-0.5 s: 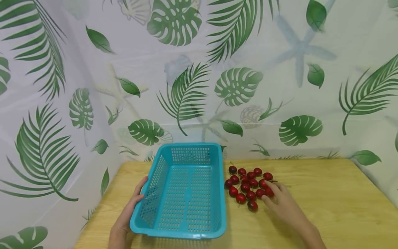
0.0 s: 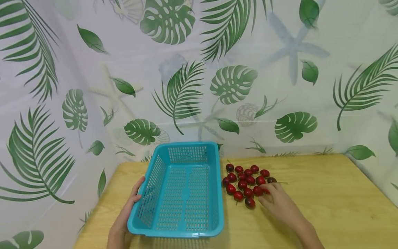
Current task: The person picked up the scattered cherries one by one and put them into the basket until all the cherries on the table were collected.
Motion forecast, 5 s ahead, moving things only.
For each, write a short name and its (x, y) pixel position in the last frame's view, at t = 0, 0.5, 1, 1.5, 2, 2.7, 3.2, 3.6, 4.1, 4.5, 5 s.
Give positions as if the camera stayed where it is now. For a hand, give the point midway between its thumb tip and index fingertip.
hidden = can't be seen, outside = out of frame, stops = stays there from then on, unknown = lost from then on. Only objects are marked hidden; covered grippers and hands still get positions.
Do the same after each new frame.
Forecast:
red cherry: (250, 203) (250, 203) (251, 200) hidden hidden hidden hidden (252, 200) (240, 193) (216, 202) (204, 218)
right hand: (260, 187) (259, 192) (249, 194) (252, 197) (253, 197) (257, 200) (257, 197) (255, 188) (245, 179) (229, 189) (215, 206)

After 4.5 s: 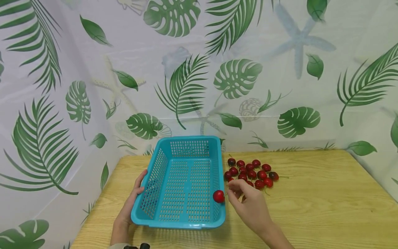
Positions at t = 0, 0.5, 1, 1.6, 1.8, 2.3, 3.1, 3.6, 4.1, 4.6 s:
red cherry: (219, 196) (206, 212) (210, 218) stops
right hand: (232, 184) (217, 200) (215, 203) (215, 201) (216, 198) (228, 185) (262, 178) (265, 192) (263, 194) (255, 189)

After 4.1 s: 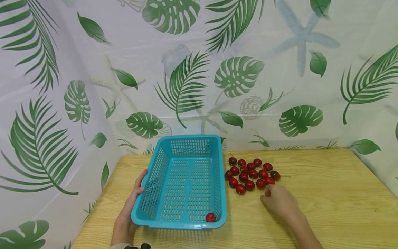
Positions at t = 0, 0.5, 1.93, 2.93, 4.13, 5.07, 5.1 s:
bright red cherry: (270, 181) (270, 181) (269, 181) (246, 175) (205, 205) (207, 210) (207, 211)
right hand: (265, 193) (256, 189) (267, 189) (252, 177) (213, 201) stops

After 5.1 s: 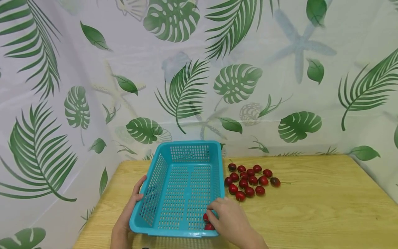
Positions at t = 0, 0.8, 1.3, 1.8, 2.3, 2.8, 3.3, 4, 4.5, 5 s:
dark red cherry: (249, 192) (249, 192) (249, 192) (249, 192) (249, 192) (249, 192) (248, 193) (256, 194) (257, 196) (263, 197)
right hand: (212, 205) (237, 185) (256, 185) (257, 187) (257, 190) (251, 186) (248, 187) (254, 191) (259, 189) (268, 190)

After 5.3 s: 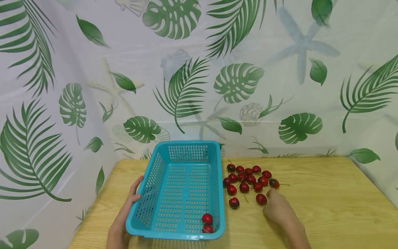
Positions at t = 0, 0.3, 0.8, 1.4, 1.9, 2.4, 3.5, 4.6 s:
dark red cherry: (261, 199) (261, 197) (255, 195) (215, 193) (209, 207) (207, 197) stops
right hand: (268, 198) (270, 204) (263, 197) (230, 193) (224, 196) (224, 195) (240, 195) (246, 202)

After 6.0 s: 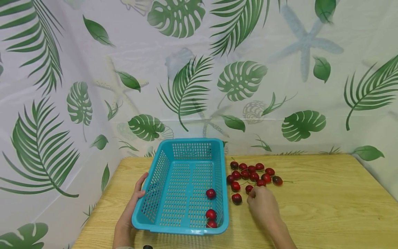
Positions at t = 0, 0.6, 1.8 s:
red cherry: (249, 190) (254, 187) (231, 182)
right hand: (251, 193) (253, 189) (234, 189)

